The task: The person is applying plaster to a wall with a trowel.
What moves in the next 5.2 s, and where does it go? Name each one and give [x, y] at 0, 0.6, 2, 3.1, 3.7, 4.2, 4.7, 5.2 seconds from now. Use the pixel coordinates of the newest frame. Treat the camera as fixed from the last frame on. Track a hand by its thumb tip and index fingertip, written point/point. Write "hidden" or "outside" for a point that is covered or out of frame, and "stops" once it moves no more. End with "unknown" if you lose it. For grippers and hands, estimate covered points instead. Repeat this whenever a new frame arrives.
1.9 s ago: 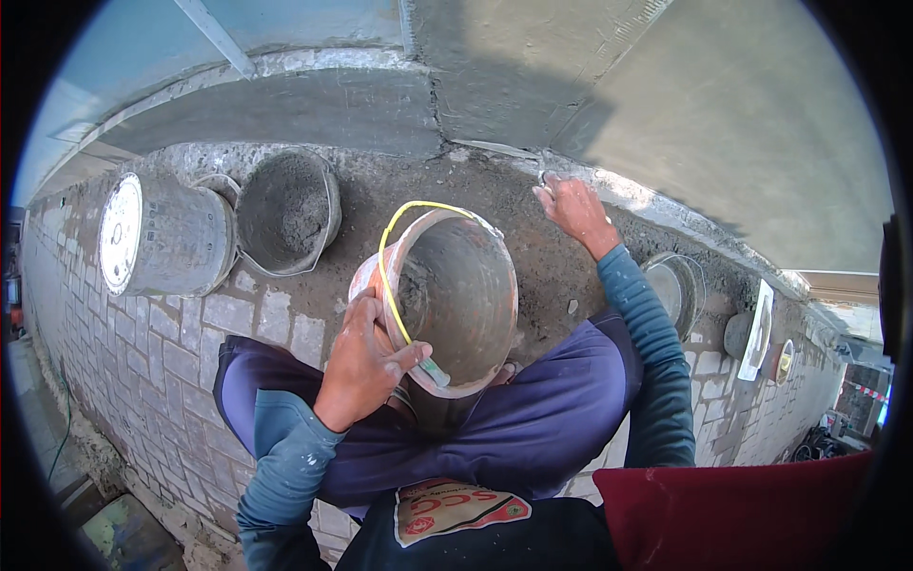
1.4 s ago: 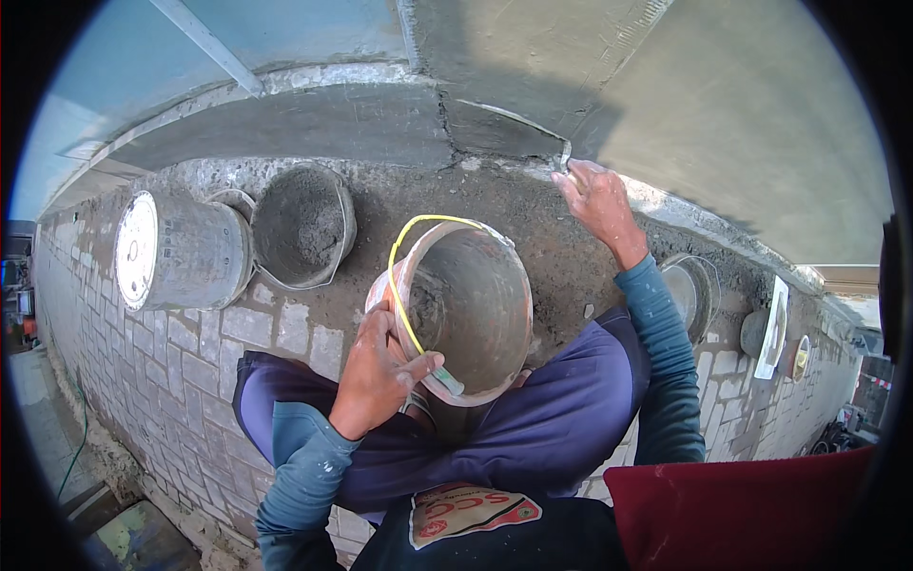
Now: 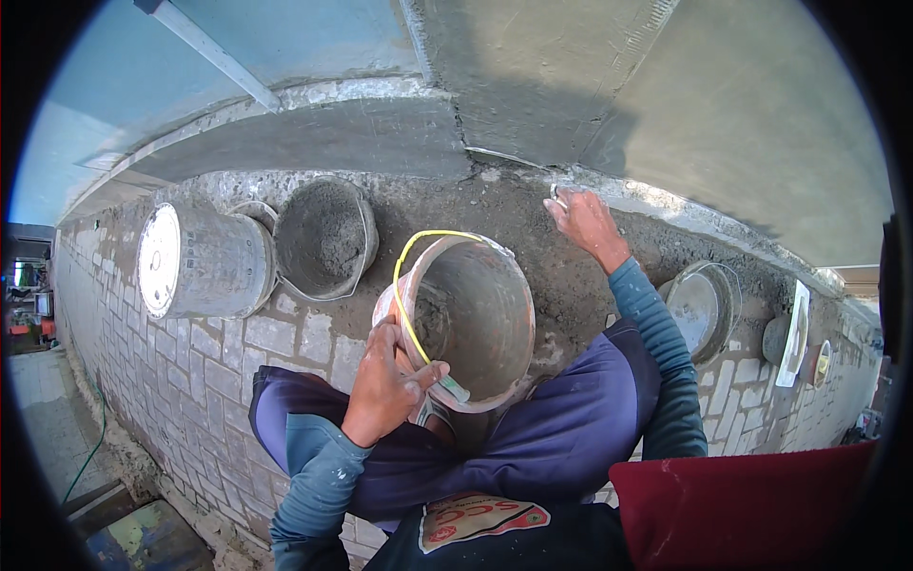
pointed trowel with wooden handle: [534, 168] [543, 160] [547, 151] [556, 127] [540, 167] [542, 168] [547, 96] [544, 98]
left hand: [438, 364]/[411, 339] [446, 364]/[417, 332] [466, 356]/[432, 325] [454, 357]/[423, 333] [451, 359]/[418, 339] [454, 355]/[420, 332] [453, 353]/[420, 333] [463, 350]/[431, 325]
right hand: [549, 198]/[560, 193] [557, 194]/[566, 183] [563, 173]/[580, 174] [580, 167]/[591, 157] [554, 190]/[566, 184] [561, 194]/[574, 189] [572, 140]/[590, 158] [571, 144]/[586, 146]

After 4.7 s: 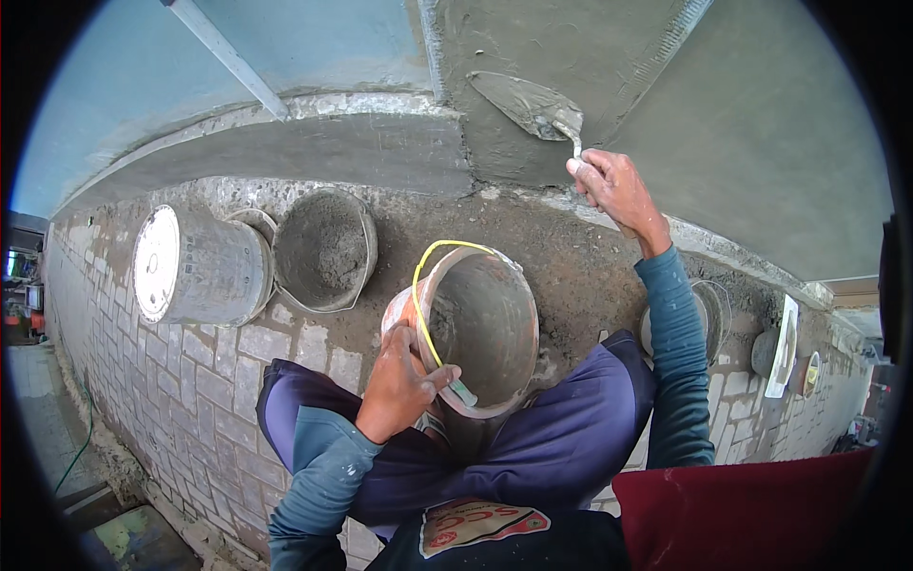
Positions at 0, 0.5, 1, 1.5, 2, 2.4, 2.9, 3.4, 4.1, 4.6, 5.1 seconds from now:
orange bucket with yellow handle: [465, 330] [470, 331] [479, 320] [485, 312] [483, 312] [491, 312] [493, 304] [495, 302] [493, 308] stops
pointed trowel with wooden handle: [549, 118] [546, 120] [585, 39] [577, 121] hidden hidden hidden hidden outside hidden hidden
left hand: [452, 369]/[420, 348] [462, 365]/[431, 341] [483, 347]/[449, 318] [497, 339]/[462, 295] [500, 335]/[464, 296] [498, 337]/[462, 292] [505, 328]/[471, 284] [511, 322]/[481, 287] [518, 331]/[480, 289] stops
right hand: [571, 162]/[588, 180] [570, 166]/[585, 168] [626, 88]/[643, 108] [610, 142]/[627, 146] unknown

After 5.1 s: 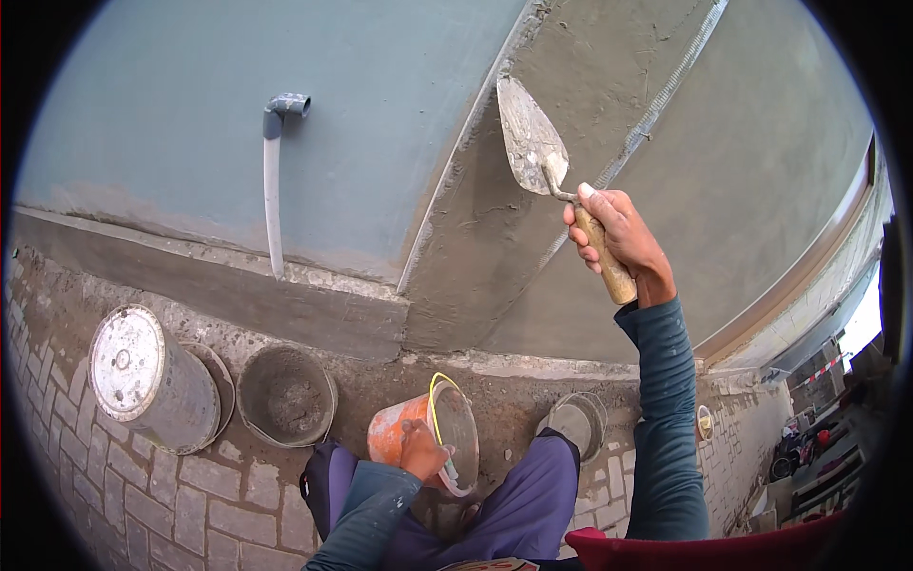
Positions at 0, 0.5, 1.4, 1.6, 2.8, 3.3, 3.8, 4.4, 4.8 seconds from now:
pointed trowel with wooden handle: [544, 164] [483, 295] [469, 313] [482, 282] [511, 273] [549, 186] [606, 146] [476, 304] [616, 173]
right hand: [579, 185]/[573, 222] [508, 293]/[517, 318] [494, 318]/[499, 342] [509, 286]/[512, 315] [536, 290]/[542, 295] [570, 218]/[571, 241] [618, 188]/[617, 203] [492, 319]/[503, 321] [624, 210]/[625, 225]

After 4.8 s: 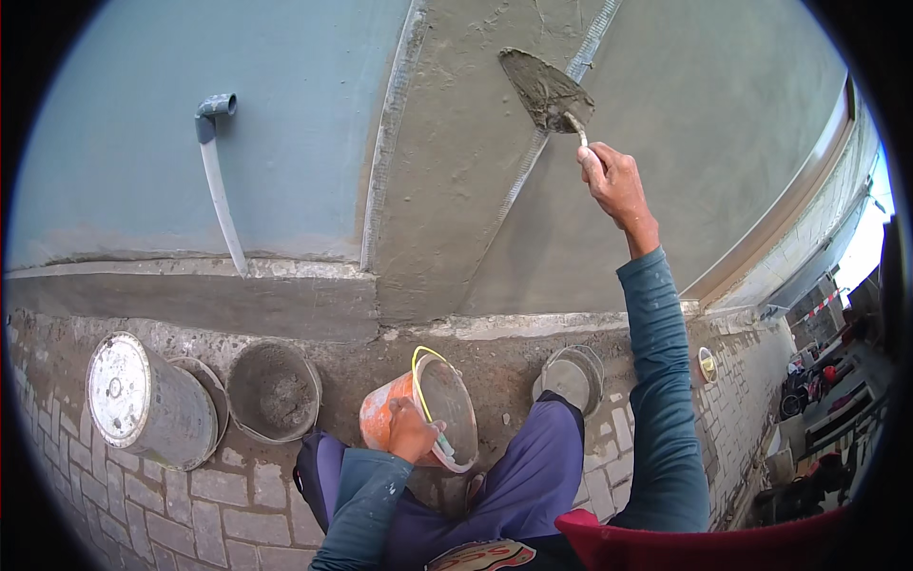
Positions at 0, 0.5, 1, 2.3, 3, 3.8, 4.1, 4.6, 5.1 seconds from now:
orange bucket with yellow handle: [421, 413] [417, 416] [417, 419] [408, 433] [408, 428] [395, 419] [411, 426] [420, 428] [409, 428]
pointed trowel with wooden handle: [564, 111] [494, 210] [477, 232] [445, 248] [446, 276] [489, 362] [449, 393] [424, 442] [395, 463]
left hand: [440, 423]/[405, 400] [436, 427]/[398, 404] [433, 429]/[398, 408] [414, 444]/[379, 424] [418, 434]/[384, 411] [367, 400]/[341, 389] [392, 407]/[381, 407] [420, 439]/[395, 443] [379, 427]/[357, 402]
right hand: [578, 148]/[583, 165] [519, 233]/[529, 250] [502, 252]/[509, 254] [472, 278]/[479, 275] [470, 289]/[476, 285] [523, 375]/[525, 369] [470, 424]/[467, 414] [427, 454]/[427, 451] [409, 459]/[418, 475]

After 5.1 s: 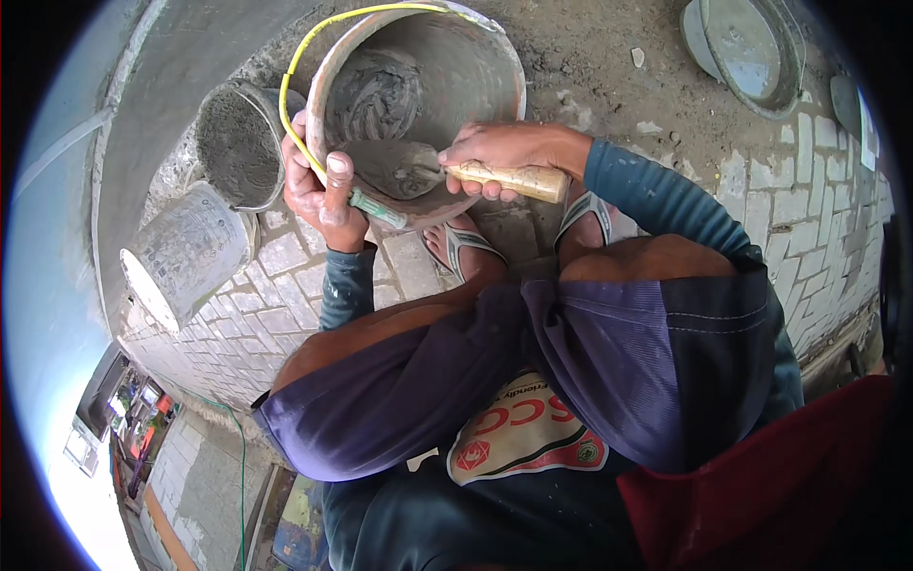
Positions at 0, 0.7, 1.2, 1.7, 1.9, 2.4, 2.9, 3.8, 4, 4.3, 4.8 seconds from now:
orange bucket with yellow handle: [414, 114] [396, 98] [405, 94] [404, 101] [402, 98] [379, 78] [377, 81] [394, 79] [378, 77] [373, 79] [346, 104]
pointed trowel with wooden handle: [421, 171] [424, 86] [414, 111] [429, 98] [411, 129] [514, 97] [539, 86] [564, 97] [559, 123] [587, 100] [549, 48]
left hand: [334, 152]/[307, 112] [297, 116]/[291, 88] [306, 108]/[302, 85] [313, 113]/[307, 94] [317, 107]/[307, 88] [277, 64]/[275, 69] [278, 65]/[276, 65] [318, 22]/[315, 28] [285, 45]/[288, 44] [270, 65]/[273, 65] [250, 146]/[238, 114]
right hand: [446, 155]/[467, 181] [437, 113]/[456, 116] [443, 131]/[461, 130] [451, 123]/[470, 126] [443, 144]/[461, 139] [556, 130]/[554, 105] [597, 150]/[589, 137] [635, 106]/[611, 83] [605, 170]/[590, 139] [623, 146]/[622, 115] [594, 92]/[596, 64]

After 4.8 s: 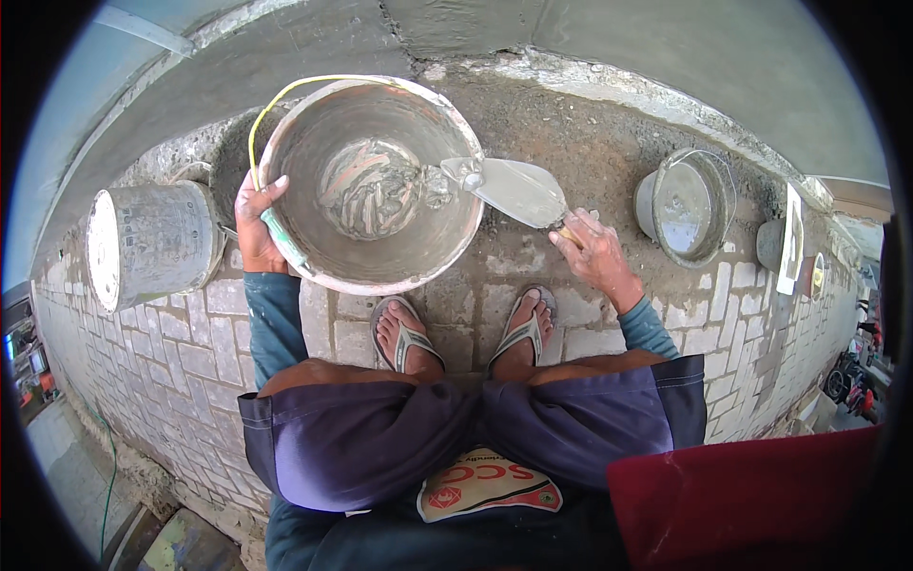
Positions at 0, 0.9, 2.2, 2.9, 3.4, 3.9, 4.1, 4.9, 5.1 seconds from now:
orange bucket with yellow handle: [371, 186] [407, 215] [424, 238] [361, 185] [396, 189] [389, 183] [384, 193] [393, 191] [398, 184]
pointed trowel with wooden handle: [532, 197] [521, 14] outside outside outside outside outside outside hidden
left hand: [282, 177]/[282, 142] [322, 212]/[316, 181] [354, 231]/[346, 197] [281, 152]/[264, 121] [371, 171]/[350, 153] [396, 155]/[384, 134] [388, 160]/[379, 130] [385, 162]/[371, 111] [391, 160]/[376, 113]
right hand: [555, 239]/[562, 217] [563, 49]/[572, 44] [613, 8]/outside outside outside outside outside [551, 28]/[563, 18] outside

